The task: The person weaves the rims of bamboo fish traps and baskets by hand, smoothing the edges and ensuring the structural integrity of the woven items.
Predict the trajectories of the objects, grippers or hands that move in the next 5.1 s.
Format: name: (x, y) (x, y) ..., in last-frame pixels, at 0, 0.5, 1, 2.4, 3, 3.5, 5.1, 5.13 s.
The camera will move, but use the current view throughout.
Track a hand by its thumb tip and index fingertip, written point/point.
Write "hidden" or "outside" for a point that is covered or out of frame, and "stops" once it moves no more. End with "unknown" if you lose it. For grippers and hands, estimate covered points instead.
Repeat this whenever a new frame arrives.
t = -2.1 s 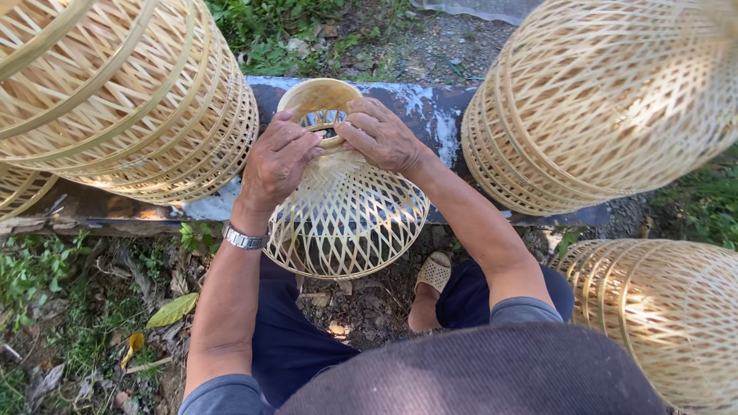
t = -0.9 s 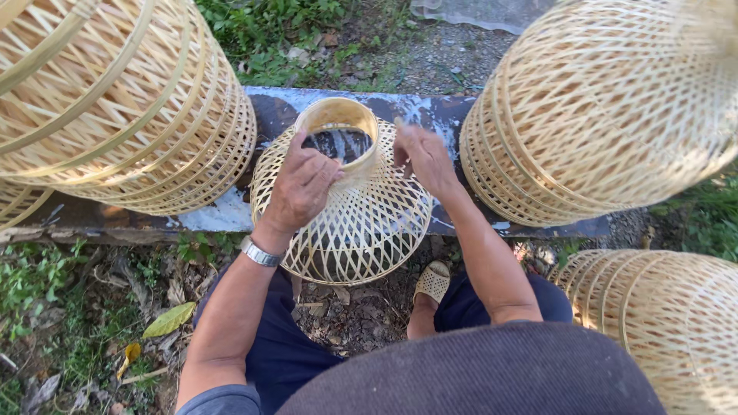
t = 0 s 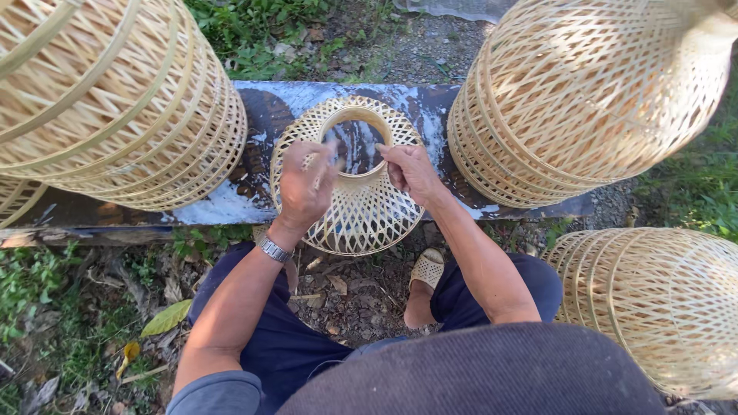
woven bamboo funnel-shaped basket: (349, 179) (349, 179) (349, 179) (349, 179) (349, 179) (348, 185) outside outside
small pale smoothing piece: (332, 150) (325, 139) (328, 141) (326, 137) (325, 138) hidden (299, 169) (299, 170)
left hand: (337, 167)/(334, 147) (328, 142)/(323, 136) (328, 142)/(328, 134) (326, 140)/(325, 128) (326, 140)/(327, 131) (316, 135)/(316, 127) (303, 171)/(294, 158) (304, 171)/(294, 159)
right hand: (384, 148)/(397, 168) (384, 148)/(399, 168) (366, 165)/(389, 155) (394, 112)/(399, 117) (381, 129)/(389, 115) (370, 174)/(370, 167) outside outside

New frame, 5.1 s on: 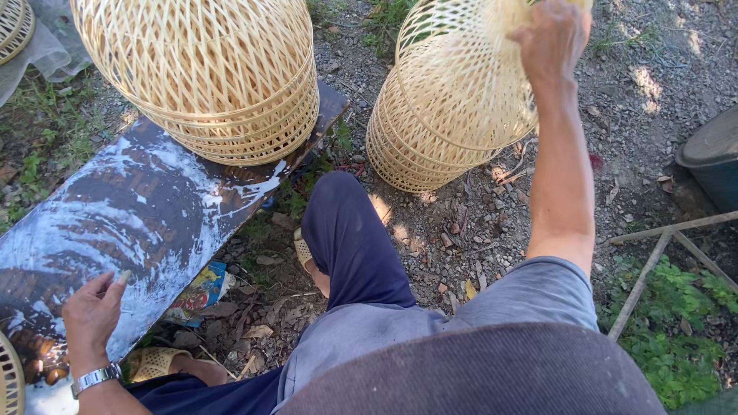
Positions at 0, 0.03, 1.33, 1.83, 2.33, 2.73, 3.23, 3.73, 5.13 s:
woven bamboo funnel-shaped basket: (479, 58) (476, 60) hidden (129, 86) (68, 55) hidden hidden hidden hidden
small pale smoothing piece: (123, 277) (125, 277) (85, 186) hidden hidden hidden hidden hidden hidden
left hand: (127, 274)/(110, 273) (128, 274)/(111, 274) (93, 227)/(90, 188) outside/(16, 164) (19, 268)/(46, 219) (58, 316)/(82, 280) (156, 368)/(181, 350) (192, 408)/(209, 399) outside/(192, 405)

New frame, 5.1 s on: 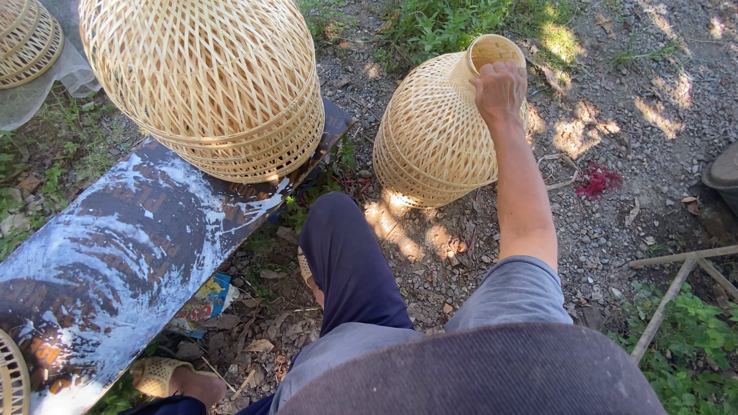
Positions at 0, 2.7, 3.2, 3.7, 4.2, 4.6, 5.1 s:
woven bamboo funnel-shaped basket: (458, 111) (164, 109) (139, 183) (138, 179) (125, 198) (131, 201) (128, 203)
left hand: outside (1, 312)/(3, 264) (125, 331)/(124, 308) (105, 332)/(106, 310) (92, 322)/(79, 312) (74, 326)/(60, 312) (140, 319)/(115, 317)
right hand: (471, 78)/(484, 77) outside (201, 1)/outside (214, 8)/(207, 4) (248, 63)/(238, 61) (244, 70)/(234, 70) (249, 71)/(243, 62)

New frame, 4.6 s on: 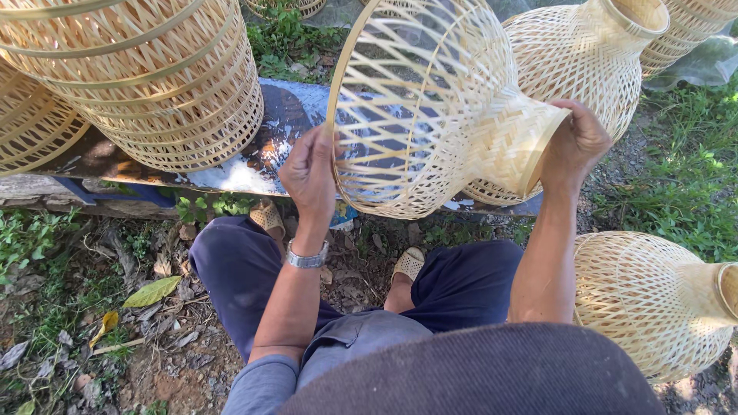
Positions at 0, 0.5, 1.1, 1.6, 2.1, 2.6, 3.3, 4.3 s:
woven bamboo funnel-shaped basket: (436, 113) (442, 113) (441, 122) (427, 131) (416, 146) (420, 142) (421, 135) (406, 115)
left hand: (326, 138)/(327, 125) (347, 172)/(338, 157) (340, 165)/(353, 156) (339, 182)/(355, 167) (348, 181)/(349, 173) (337, 188)/(339, 163) (336, 182)/(336, 159) (318, 175)/(341, 162)
right hand: (554, 111)/(551, 105) (550, 114)/(556, 106) (532, 109)/(535, 100) (515, 117)/(516, 108) (509, 121)/(510, 118) (513, 129)/(511, 125) (517, 129)/(517, 126) (496, 94)/(497, 88)

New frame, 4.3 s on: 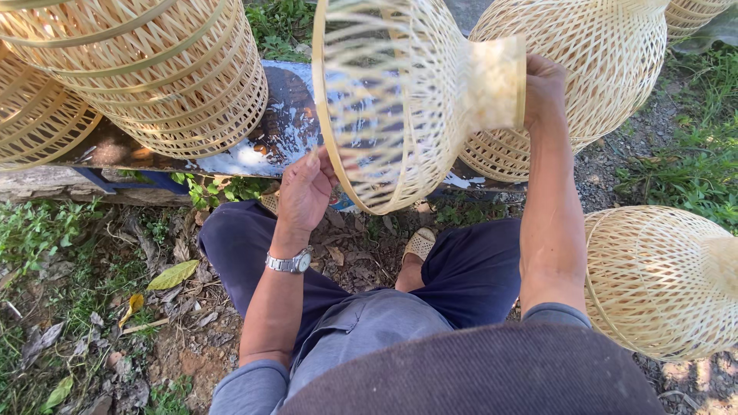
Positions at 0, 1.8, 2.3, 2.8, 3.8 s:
woven bamboo funnel-shaped basket: (404, 92) (489, 96) (614, 158) (548, 95) (428, 122)
left hand: (312, 158)/(337, 144) (371, 141)/(377, 111) (483, 163)/(498, 139) (428, 147)/(423, 129) (306, 213)/(328, 199)

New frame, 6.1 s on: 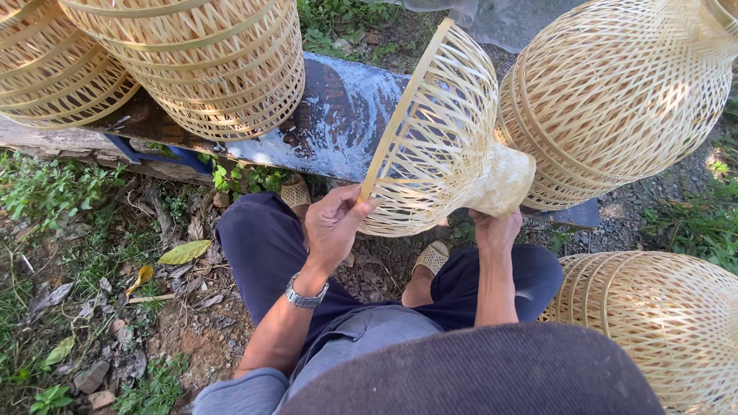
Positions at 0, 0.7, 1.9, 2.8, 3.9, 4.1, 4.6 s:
woven bamboo funnel-shaped basket: (441, 141) (445, 128) (452, 132) (432, 167) (419, 161) (420, 156) (420, 155)
left hand: (372, 205)/(368, 186) (365, 200)/(360, 187) (376, 156)/(379, 142) (381, 100)/(397, 102) (346, 157)/(347, 145) (340, 164)/(337, 141) (327, 165)/(328, 151)
right hand: (501, 188)/(499, 175) (493, 185)/(484, 176) (506, 173)/(487, 163) (499, 171)/(492, 158) (501, 193)/(512, 180) (509, 195)/(519, 182) (515, 200)/(526, 188)

